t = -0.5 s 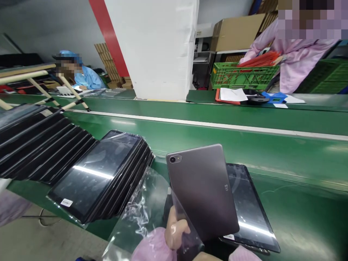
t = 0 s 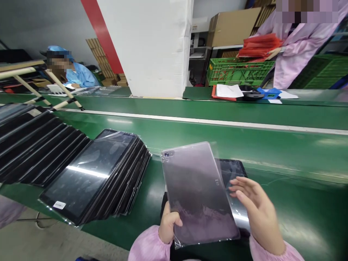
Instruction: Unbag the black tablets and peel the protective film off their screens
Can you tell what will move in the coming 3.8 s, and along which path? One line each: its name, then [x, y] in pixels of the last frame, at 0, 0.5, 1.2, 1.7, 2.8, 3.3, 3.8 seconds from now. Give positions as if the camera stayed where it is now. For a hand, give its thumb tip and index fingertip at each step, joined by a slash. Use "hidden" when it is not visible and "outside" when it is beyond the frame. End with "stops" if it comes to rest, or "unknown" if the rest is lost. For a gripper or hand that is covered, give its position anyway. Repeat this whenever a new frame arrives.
black tablet with grey back: [199, 194] [207, 194] [180, 195] [188, 195] [221, 205] [243, 214] [302, 221]
left hand: [179, 221]/[181, 204] [192, 208]/[187, 179] [173, 190]/[167, 182] [180, 193]/[170, 177] [208, 198]/[203, 187] unknown
right hand: [234, 192]/[232, 184] [206, 198]/[198, 173] [199, 223]/[198, 198] [217, 212]/[219, 186] [248, 215]/[246, 188] [277, 248]/[256, 204] outside

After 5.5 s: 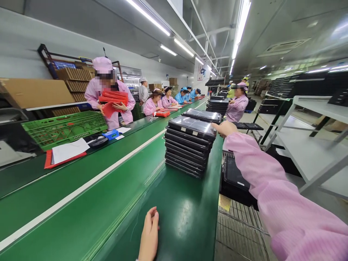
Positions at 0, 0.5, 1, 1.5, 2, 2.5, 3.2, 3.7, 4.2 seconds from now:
left hand: [156, 210]/[156, 207] [168, 119]/[169, 121] [161, 117]/[169, 120] [160, 120]/[168, 121] [145, 147]/[143, 145] outside unknown

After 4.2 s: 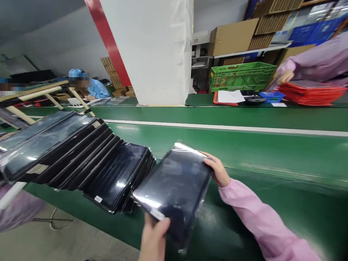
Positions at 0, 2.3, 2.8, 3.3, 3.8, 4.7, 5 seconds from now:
black tablet with white label: [174, 190] [235, 204] [235, 204] [238, 210] [234, 207] stops
black tablet with white label: [119, 174] [173, 187] [174, 188] [178, 187] [179, 187] [178, 185] [177, 181]
clear protective film: hidden [173, 188] [172, 188] [177, 189] [181, 192] [199, 188] [199, 185]
left hand: [161, 217]/[156, 197] [163, 235]/[161, 222] [147, 198]/[152, 190] [152, 199]/[155, 192] [162, 206]/[157, 191] [166, 212]/[158, 187] [166, 213]/[157, 185]
right hand: [202, 160]/[196, 153] [186, 163]/[186, 159] [205, 153]/[203, 147] [216, 165]/[221, 169] [193, 158]/[194, 159] [199, 158]/[204, 158] [193, 159]/[201, 165]

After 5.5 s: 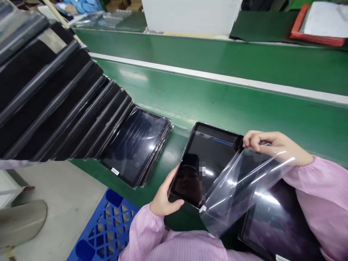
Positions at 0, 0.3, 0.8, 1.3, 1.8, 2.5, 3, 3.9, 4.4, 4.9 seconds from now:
black tablet with white label: [207, 168] [208, 171] [207, 175] [198, 176] [196, 174] [199, 172] [211, 170] stops
clear protective film: [245, 188] [270, 201] [206, 187] [185, 166] [192, 164] [211, 170] stops
clear protective film: [280, 221] [280, 221] [280, 221] [280, 221] [280, 221] [280, 221] [293, 223] [335, 245] [289, 237] [314, 241]
left hand: [185, 201]/[178, 167] [183, 199]/[178, 168] [177, 195]/[176, 171] [169, 187]/[165, 172] [166, 186]/[160, 169] [177, 186]/[171, 165] [234, 213]/[253, 203] unknown
right hand: [248, 147]/[260, 154] [249, 147]/[263, 153] [258, 178]/[235, 167] [214, 125]/[206, 116] [222, 123]/[216, 118] [317, 180]/[306, 164] [336, 189]/[325, 186] outside outside outside

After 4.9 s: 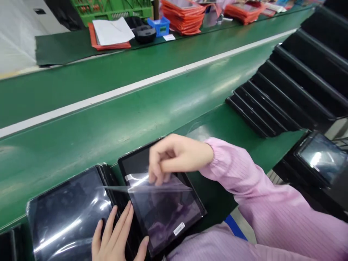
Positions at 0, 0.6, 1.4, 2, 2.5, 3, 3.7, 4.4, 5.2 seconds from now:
black tablet with white label: [162, 196] [162, 196] [162, 196] [162, 196] [162, 196] [162, 185] [162, 183] [163, 180] [161, 179]
clear protective film: [160, 203] [149, 195] [160, 190] [188, 185] [161, 183] [164, 182] [164, 181] [164, 179] [162, 187]
right hand: [159, 171]/[159, 175] [150, 147]/[142, 146] [152, 153]/[147, 156] [168, 150]/[180, 149] [169, 153]/[169, 131] [165, 170]/[168, 154] [166, 169]/[168, 155] [166, 170]/[168, 153] [168, 176]/[171, 159]

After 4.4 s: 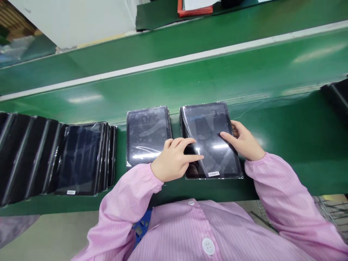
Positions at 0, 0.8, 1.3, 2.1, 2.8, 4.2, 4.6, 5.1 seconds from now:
left hand: [183, 157]/[202, 158] [177, 166]/[188, 159] [176, 165]/[181, 153] [186, 164]/[186, 160] [185, 162]/[186, 160] [143, 154]/[126, 148] stops
right hand: [219, 133]/[223, 123] [225, 133]/[232, 122] [206, 161]/[206, 162] [213, 159]/[209, 142] [212, 159]/[209, 142] [217, 158]/[210, 150] [196, 173]/[194, 164] [198, 173]/[194, 164]

